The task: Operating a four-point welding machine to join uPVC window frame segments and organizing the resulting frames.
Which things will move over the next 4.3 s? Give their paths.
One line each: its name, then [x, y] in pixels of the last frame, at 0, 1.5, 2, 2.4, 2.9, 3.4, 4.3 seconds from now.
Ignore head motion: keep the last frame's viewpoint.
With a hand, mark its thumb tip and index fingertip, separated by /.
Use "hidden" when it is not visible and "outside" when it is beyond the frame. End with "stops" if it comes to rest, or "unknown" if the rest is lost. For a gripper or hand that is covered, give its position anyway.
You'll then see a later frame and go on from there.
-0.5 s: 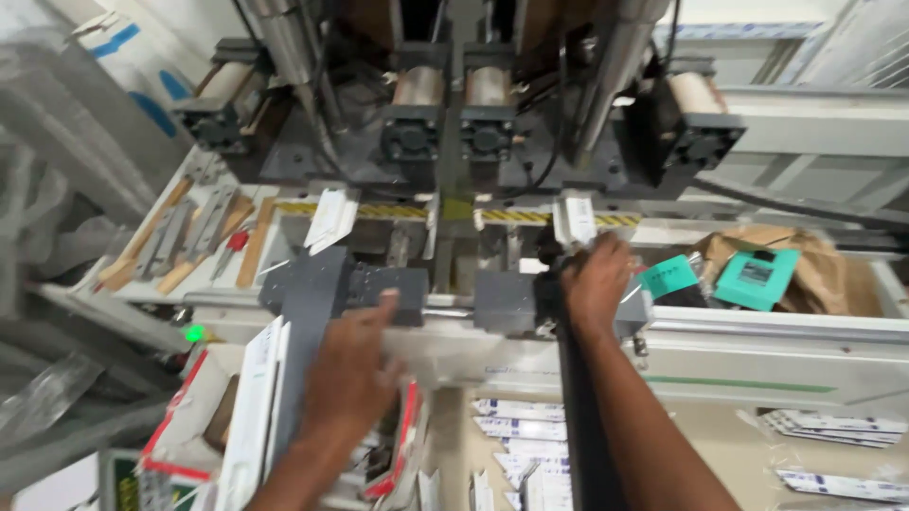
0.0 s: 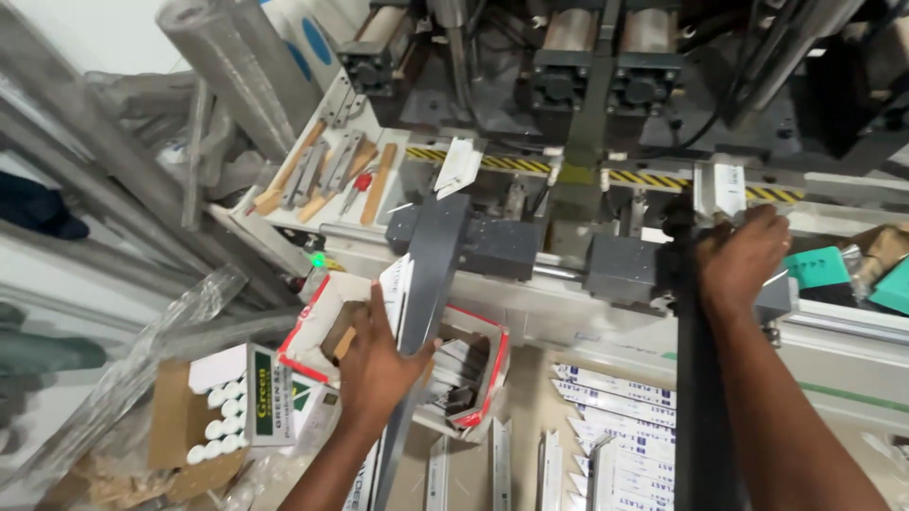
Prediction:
long white mitred uPVC profile: [376, 397] [379, 429] [380, 430] [375, 422] [391, 399] [404, 369] [400, 368]
left hand: [435, 344]/[368, 282] [441, 344]/[379, 290] [437, 338]/[375, 287] [428, 330]/[367, 287] [443, 320]/[387, 264] [452, 301]/[400, 240] [451, 300]/[399, 240]
right hand: [716, 233]/[756, 213] [737, 249]/[783, 215] [660, 287]/[755, 262] [647, 349]/[729, 332] [672, 409]/[741, 361] [668, 404]/[748, 356] [671, 406]/[751, 354]

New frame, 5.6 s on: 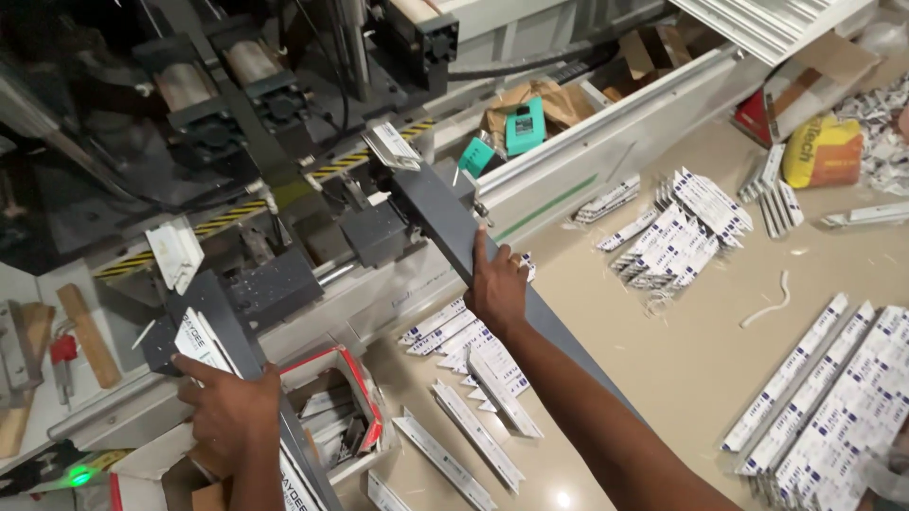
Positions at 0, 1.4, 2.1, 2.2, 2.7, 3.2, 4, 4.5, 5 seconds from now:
long white mitred uPVC profile: [267, 444] [286, 453] [280, 452] [279, 453] [288, 460] stops
right hand: [474, 293]/[485, 227] [459, 283]/[482, 225] [453, 270]/[464, 238] [453, 271]/[465, 237] [452, 274]/[465, 240] [452, 272]/[464, 229] [452, 278]/[458, 249] [451, 276]/[456, 239] [451, 276]/[453, 251]

